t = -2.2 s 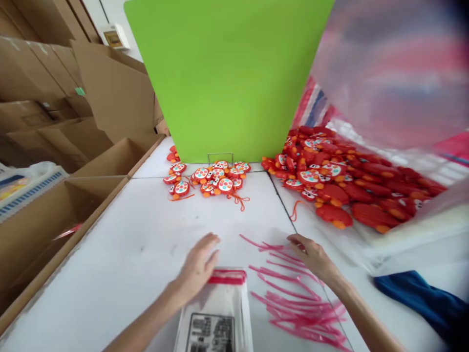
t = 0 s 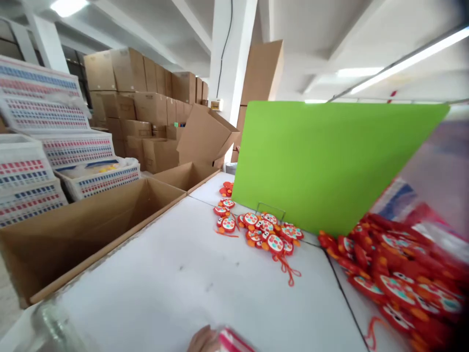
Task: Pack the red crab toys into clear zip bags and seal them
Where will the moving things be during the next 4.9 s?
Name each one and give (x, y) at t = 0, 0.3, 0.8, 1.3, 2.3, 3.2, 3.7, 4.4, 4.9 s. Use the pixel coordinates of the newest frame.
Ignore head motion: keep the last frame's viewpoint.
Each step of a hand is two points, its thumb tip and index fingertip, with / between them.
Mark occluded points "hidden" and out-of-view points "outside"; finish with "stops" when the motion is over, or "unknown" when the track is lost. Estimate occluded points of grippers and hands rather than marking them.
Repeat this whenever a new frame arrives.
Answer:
red crab toy: (289, 234) (289, 234) (292, 229) (281, 281) outside (299, 312) outside outside outside
clear plastic bag: (231, 342) (231, 342) (231, 342) (231, 342) (231, 342) (231, 342) outside outside outside

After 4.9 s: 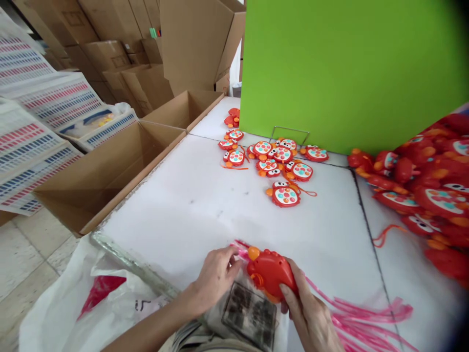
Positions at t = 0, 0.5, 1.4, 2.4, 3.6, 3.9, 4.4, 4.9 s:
red crab toy: (271, 273) (269, 291) (258, 323) (263, 313) (155, 179) hidden hidden hidden
red crab toy: (285, 196) (285, 196) (285, 196) (285, 196) (285, 196) (281, 193) (290, 251) (290, 306)
clear plastic bag: (249, 308) (253, 311) (254, 319) (262, 315) (151, 178) hidden hidden hidden
clear plastic bag: hidden hidden hidden hidden (254, 295) (254, 295) (254, 295) (249, 305)
left hand: (238, 259)/(243, 259) (240, 268)/(245, 258) (250, 268)/(252, 273) (245, 267)/(244, 272) (148, 216)/(143, 215) (256, 284)/(262, 282) (257, 286)/(262, 284) (253, 276)/(258, 282)
right hand: (286, 288)/(286, 260) (288, 291)/(274, 272) (259, 275)/(257, 280) (412, 336)/(406, 321) (297, 218)/(292, 200) (281, 206)/(274, 189) (304, 245)/(289, 242) (304, 318)/(291, 288)

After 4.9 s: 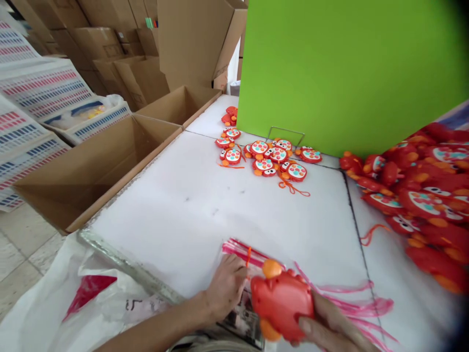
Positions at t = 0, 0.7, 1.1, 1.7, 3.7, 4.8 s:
red crab toy: (283, 303) (262, 271) (257, 300) (243, 316) (245, 295) (242, 306)
clear plastic bag: (245, 303) (234, 298) (248, 305) (238, 314) (248, 302) (241, 310)
left hand: (248, 274)/(252, 280) (224, 248)/(229, 254) (237, 254)/(238, 264) (245, 261)/(246, 271) (236, 255)/(236, 266) (230, 265)/(232, 268)
right hand: (297, 315)/(285, 286) (278, 285)/(279, 255) (273, 282)/(261, 274) (250, 261)/(245, 264) (335, 304)/(328, 297) (268, 278)/(271, 284)

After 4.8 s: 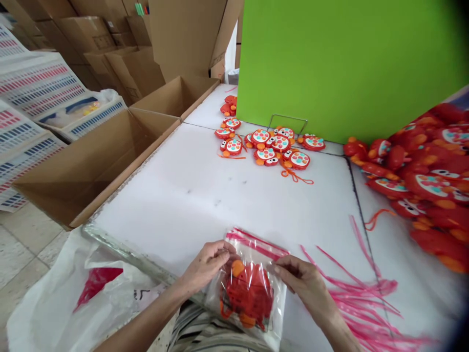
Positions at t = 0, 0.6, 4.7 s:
red crab toy: (248, 291) (242, 283) hidden
red crab toy: (233, 147) (233, 147) (232, 164)
red crab toy: (223, 133) (223, 133) (239, 149)
left hand: (234, 253)/(237, 256) (217, 251)/(219, 257) (252, 142)/(248, 137)
right hand: (273, 264)/(275, 270) (293, 269)/(290, 279) (319, 162)/(321, 157)

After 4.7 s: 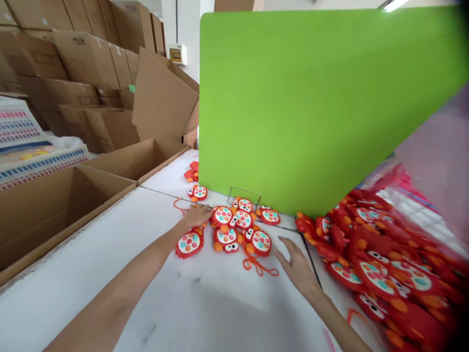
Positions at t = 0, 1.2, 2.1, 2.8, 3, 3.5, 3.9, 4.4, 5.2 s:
red crab toy: (269, 215) (270, 252) outside outside hidden outside outside outside hidden
red crab toy: (259, 242) (261, 303) outside stops
red crab toy: (189, 242) (168, 290) stops
red crab toy: (198, 224) (187, 248) stops
red crab toy: (222, 216) (220, 248) (217, 261) stops
red crab toy: (226, 237) (219, 278) stops
red crab toy: (243, 220) (245, 259) (254, 286) stops
left hand: (212, 215)/(209, 208) (210, 301)/(215, 272) outside outside outside outside outside outside outside
right hand: (277, 249)/(278, 239) (273, 262)/(268, 243) outside/(320, 330) outside outside outside outside outside outside

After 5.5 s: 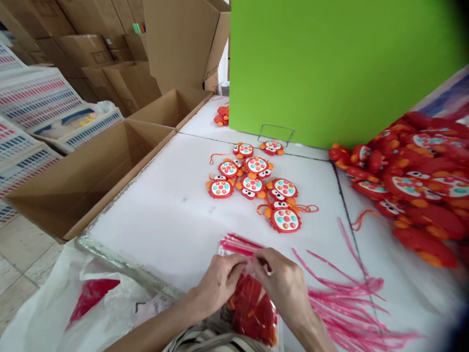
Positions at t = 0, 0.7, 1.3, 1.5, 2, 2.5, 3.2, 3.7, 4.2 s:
red crab toy: (254, 306) (253, 303) (252, 304) (248, 302) (132, 155) hidden hidden hidden hidden
red crab toy: (285, 219) (285, 219) (285, 219) (285, 219) (281, 216) (316, 208) (280, 265) (281, 256) (260, 262)
clear plastic bag: (251, 304) (251, 303) (248, 305) (246, 300) (129, 156) hidden hidden hidden hidden
clear plastic bag: hidden hidden hidden hidden (252, 292) (252, 292) (248, 293) (249, 297) (243, 296)
left hand: (244, 265)/(251, 273) (237, 261)/(238, 263) (225, 261)/(227, 269) (224, 269)/(214, 268) (246, 277)/(251, 272) (250, 281)/(254, 278) (239, 276)/(244, 251) (247, 272)/(251, 278) (227, 252)/(233, 250)
right hand: (259, 258)/(255, 262) (324, 289)/(322, 284) (284, 281)/(277, 289) (303, 272)/(292, 271) (282, 229)/(276, 207) (318, 216)/(318, 199) (287, 262)/(280, 246) (295, 265)/(287, 243) (275, 273)/(273, 245)

